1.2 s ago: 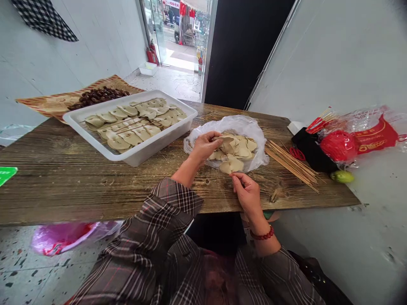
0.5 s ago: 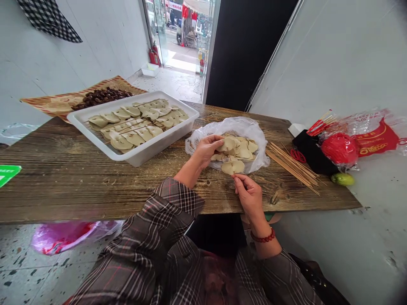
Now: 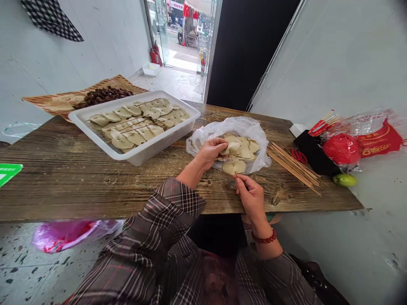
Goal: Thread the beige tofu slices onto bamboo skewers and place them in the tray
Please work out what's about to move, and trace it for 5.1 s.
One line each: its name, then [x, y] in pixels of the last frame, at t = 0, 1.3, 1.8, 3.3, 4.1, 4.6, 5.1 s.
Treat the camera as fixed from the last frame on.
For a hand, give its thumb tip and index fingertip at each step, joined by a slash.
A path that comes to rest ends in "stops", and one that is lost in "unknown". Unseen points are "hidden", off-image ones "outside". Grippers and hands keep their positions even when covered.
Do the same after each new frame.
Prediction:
bamboo skewer with tofu slices: [234, 166] [238, 165] [233, 162] [246, 160] [243, 160] [240, 161] [231, 164]
beige tofu slice: [230, 147] [235, 152] [232, 157] [246, 155] [242, 155] [239, 156] [229, 158]
left hand: [232, 144]/[228, 145] [237, 145]/[235, 148] [235, 143]/[234, 144] [224, 150]/[231, 142] [221, 147]/[223, 147] [220, 142]/[220, 142] [219, 135]/[215, 135]
right hand: [237, 179]/[232, 177] [240, 178]/[235, 176] [238, 178]/[233, 177] [247, 176]/[242, 176] [245, 176]/[239, 175] [242, 177]/[237, 176] [235, 180]/[230, 180]

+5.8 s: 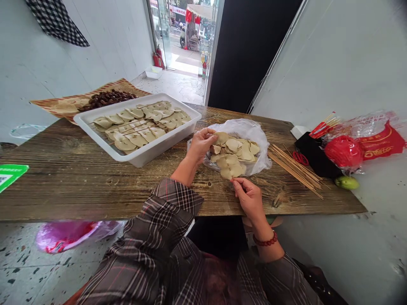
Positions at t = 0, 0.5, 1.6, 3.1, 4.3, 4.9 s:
bamboo skewer with tofu slices: [230, 167] [230, 167] [231, 165] [236, 165] [234, 163] [247, 159]
beige tofu slice: [227, 162] [228, 162] [229, 160] [233, 159] [233, 160] [246, 158]
beige tofu slice: [221, 138] [223, 137] [222, 140] [230, 146] [231, 149] [246, 149]
left hand: [220, 137]/[216, 136] [220, 137]/[218, 137] [223, 138]/[218, 138] [231, 143]/[227, 143] [236, 146]/[235, 145] [229, 139]/[229, 142]
right hand: [234, 182]/[229, 183] [234, 182]/[229, 184] [236, 182]/[231, 181] [239, 180]/[234, 179] [238, 180]/[233, 180] [248, 178]/[243, 175]

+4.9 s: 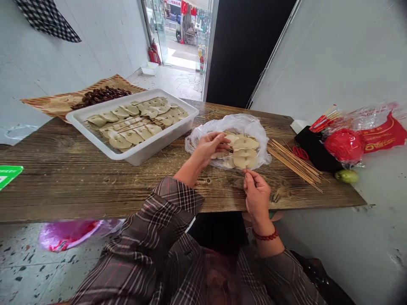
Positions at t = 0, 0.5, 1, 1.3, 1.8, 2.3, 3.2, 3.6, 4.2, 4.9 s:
bamboo skewer with tofu slices: [245, 155] [248, 155] [249, 156] [249, 155] [249, 155] [248, 155] [244, 156] [228, 161] stops
beige tofu slice: [245, 153] [248, 153] [249, 154] [249, 154] [249, 154] [248, 153] [244, 154] [228, 158] stops
beige tofu slice: [245, 145] [248, 146] [249, 146] [249, 146] [248, 146] [248, 146] [244, 146] [224, 150] stops
beige tofu slice: hidden hidden hidden hidden hidden hidden [217, 143] [212, 132] [213, 131] [217, 133]
left hand: [227, 135]/[227, 138] [215, 146]/[216, 145] [225, 159]/[227, 152] [230, 162]/[234, 153] [226, 148]/[225, 145] [211, 145]/[216, 139] [214, 145]/[214, 145] [214, 134]/[212, 131] [214, 133]/[211, 131] [221, 136]/[218, 135]
right hand: [247, 174]/[242, 171] [249, 174]/[245, 172] [250, 173]/[247, 171] [249, 173]/[246, 171] [249, 174]/[245, 172] [249, 174]/[245, 171] [245, 175]/[241, 172] [235, 179]/[230, 178] stops

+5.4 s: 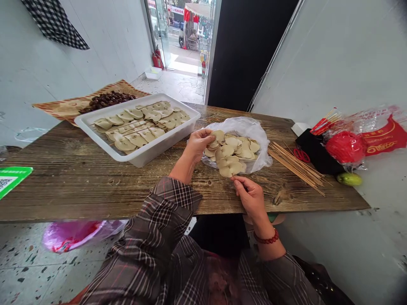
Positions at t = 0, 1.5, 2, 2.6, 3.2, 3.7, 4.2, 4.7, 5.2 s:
beige tofu slice: [218, 136] [221, 138] [226, 140] [228, 142] [229, 141] [224, 137] [224, 138] [225, 140] [228, 143]
left hand: [219, 137]/[215, 136] [220, 138]/[217, 137] [226, 140]/[222, 140] [229, 142]/[225, 144] [224, 135]/[230, 138] [224, 136]/[230, 135] [227, 137]/[231, 137] [226, 138]/[230, 138] [231, 152]/[230, 144]

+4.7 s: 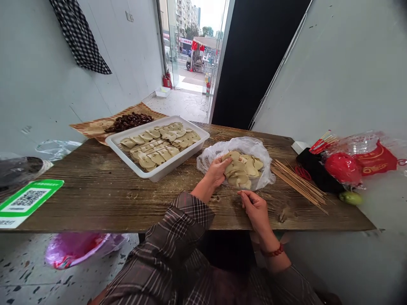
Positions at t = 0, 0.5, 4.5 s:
bamboo skewer with tofu slices: [238, 173] [240, 173] [158, 153]
left hand: [235, 157]/[237, 156] [239, 169]/[237, 161] [227, 152]/[228, 155]
right hand: [241, 192]/[237, 194] [243, 195]/[241, 193] [222, 160]/[215, 156]

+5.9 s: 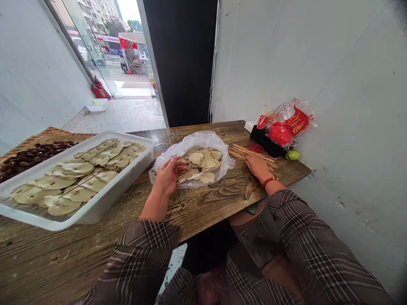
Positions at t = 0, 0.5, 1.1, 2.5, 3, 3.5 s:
left hand: [178, 156]/[181, 158] [178, 157]/[181, 158] [177, 157]/[180, 158] [177, 158]/[179, 159] [179, 156]/[181, 158] [189, 166]/[187, 162]
right hand: [246, 160]/[247, 162] [248, 159]/[249, 161] [248, 159]/[249, 160] [243, 159]/[243, 161] [246, 155]/[245, 155] [231, 137]/[228, 137]

